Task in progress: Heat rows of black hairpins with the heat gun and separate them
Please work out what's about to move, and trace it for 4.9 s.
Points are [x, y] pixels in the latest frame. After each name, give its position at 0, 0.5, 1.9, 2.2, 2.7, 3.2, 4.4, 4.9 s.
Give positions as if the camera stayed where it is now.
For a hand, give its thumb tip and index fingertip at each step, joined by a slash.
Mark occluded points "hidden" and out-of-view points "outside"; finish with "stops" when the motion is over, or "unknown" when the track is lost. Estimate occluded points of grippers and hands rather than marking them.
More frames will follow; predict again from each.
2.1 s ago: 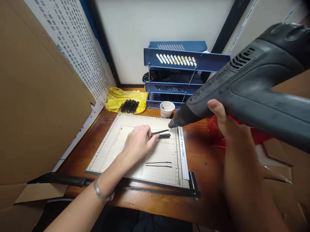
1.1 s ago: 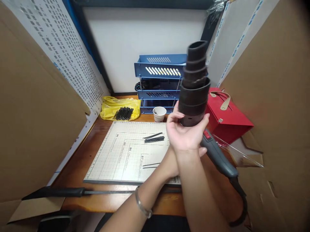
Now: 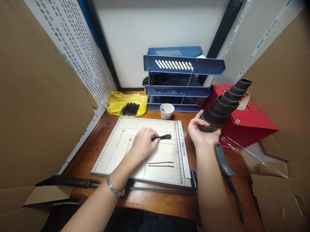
bunch of black hairpins: [161, 137] [159, 148] [155, 150] [155, 150] [155, 150] [155, 150] [162, 150] [161, 140]
pair of black hairpins: [161, 164] [161, 164] [161, 165] [165, 169] [167, 164] [166, 147] hidden hidden
left hand: [159, 139]/[159, 140] [157, 151]/[157, 149] [158, 168]/[161, 174] [164, 173]/[167, 183] [165, 167]/[167, 176] [164, 148]/[159, 151] [155, 151]/[157, 151] [157, 146]/[160, 147]
right hand: [222, 126]/[206, 114] [171, 155]/[172, 151] [169, 156]/[170, 159] [169, 155]/[171, 161] [173, 150]/[171, 161] [163, 149]/[167, 165] [173, 138]/[179, 152] [155, 146]/[151, 149]

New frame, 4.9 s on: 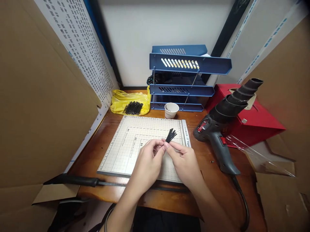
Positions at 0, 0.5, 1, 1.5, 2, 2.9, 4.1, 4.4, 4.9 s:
bunch of black hairpins: [168, 139] [170, 151] [172, 160] [172, 162] [170, 162] [170, 161] [168, 165] [169, 166] [172, 155]
left hand: [164, 145]/[167, 146] [173, 157]/[183, 161] [176, 164]/[186, 180] [175, 164]/[186, 186] [172, 161]/[185, 180] [176, 164]/[181, 177] [173, 167]/[180, 180] [174, 170]/[181, 184] [172, 165]/[179, 170]
right hand: [163, 144]/[158, 148] [164, 152]/[158, 152] [168, 157]/[158, 167] [171, 160]/[174, 188] [168, 159]/[169, 182] [169, 162]/[174, 186] [162, 166]/[177, 184] [164, 162]/[170, 181] [170, 152]/[160, 156]

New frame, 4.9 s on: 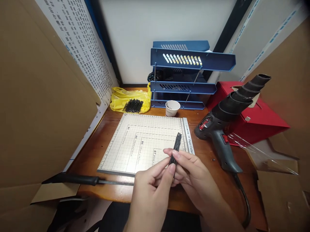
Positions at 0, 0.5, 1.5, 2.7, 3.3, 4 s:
bunch of black hairpins: [175, 153] [177, 175] [166, 164] [170, 139] [174, 142] [168, 115]
left hand: [175, 164]/[182, 169] [166, 148]/[168, 162] [159, 141]/[158, 154] [168, 150]/[166, 146] [171, 156]/[173, 147] [166, 116]/[170, 115]
right hand: [173, 150]/[162, 154] [172, 163]/[165, 185] [161, 154]/[159, 173] [168, 135]/[164, 139] [173, 134]/[164, 139] [182, 129]/[168, 130]

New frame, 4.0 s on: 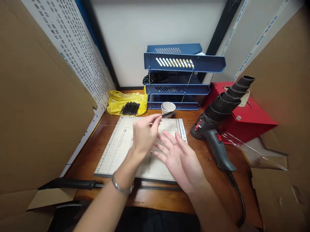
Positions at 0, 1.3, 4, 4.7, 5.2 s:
bunch of black hairpins: [162, 117] [131, 107] hidden hidden hidden
bunch of black hairpins: hidden hidden [126, 98] [168, 150] [167, 149]
left hand: [160, 118]/[164, 117] [131, 107]/[128, 105] [130, 105]/[127, 104] [157, 149]/[161, 152] [164, 153]/[162, 150]
right hand: [174, 130]/[162, 132] [183, 157]/[181, 158] [181, 156]/[175, 167] [174, 142]/[172, 144] [176, 148]/[173, 146]

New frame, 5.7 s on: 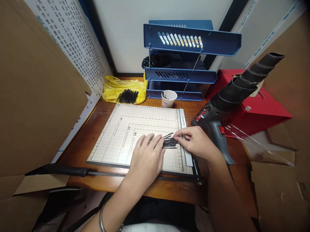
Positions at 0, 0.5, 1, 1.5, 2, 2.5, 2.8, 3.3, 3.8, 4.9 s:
bunch of black hairpins: [166, 140] [166, 141] [167, 140] [170, 141] [173, 141] stops
left hand: [163, 148]/[165, 138] [177, 156]/[170, 138] [177, 158]/[171, 139] [182, 161]/[175, 141] [182, 156]/[174, 136] [178, 152]/[170, 135] [182, 149]/[174, 134] [184, 152]/[178, 134] [184, 154]/[176, 137] [183, 159]/[176, 139]
right hand: [175, 137]/[173, 139] [176, 137]/[174, 138] [179, 139]/[176, 141] [180, 139]/[179, 141] [181, 135]/[181, 136] [180, 136]/[178, 139] [183, 134]/[182, 136] stops

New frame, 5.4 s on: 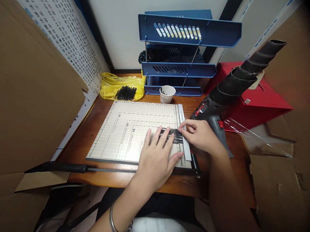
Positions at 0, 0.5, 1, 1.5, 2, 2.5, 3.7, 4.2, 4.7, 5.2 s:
left hand: [183, 153]/[175, 135] [182, 160]/[176, 142] [184, 159]/[177, 141] [185, 161]/[178, 141] [193, 147]/[178, 126] [198, 150]/[179, 127] [184, 153]/[175, 132] [184, 151]/[177, 132] [183, 151]/[177, 132] [182, 160]/[176, 141]
right hand: [180, 129]/[180, 132] [180, 129]/[181, 132] [180, 129]/[180, 132] [181, 125]/[180, 127] [183, 121]/[181, 123] stops

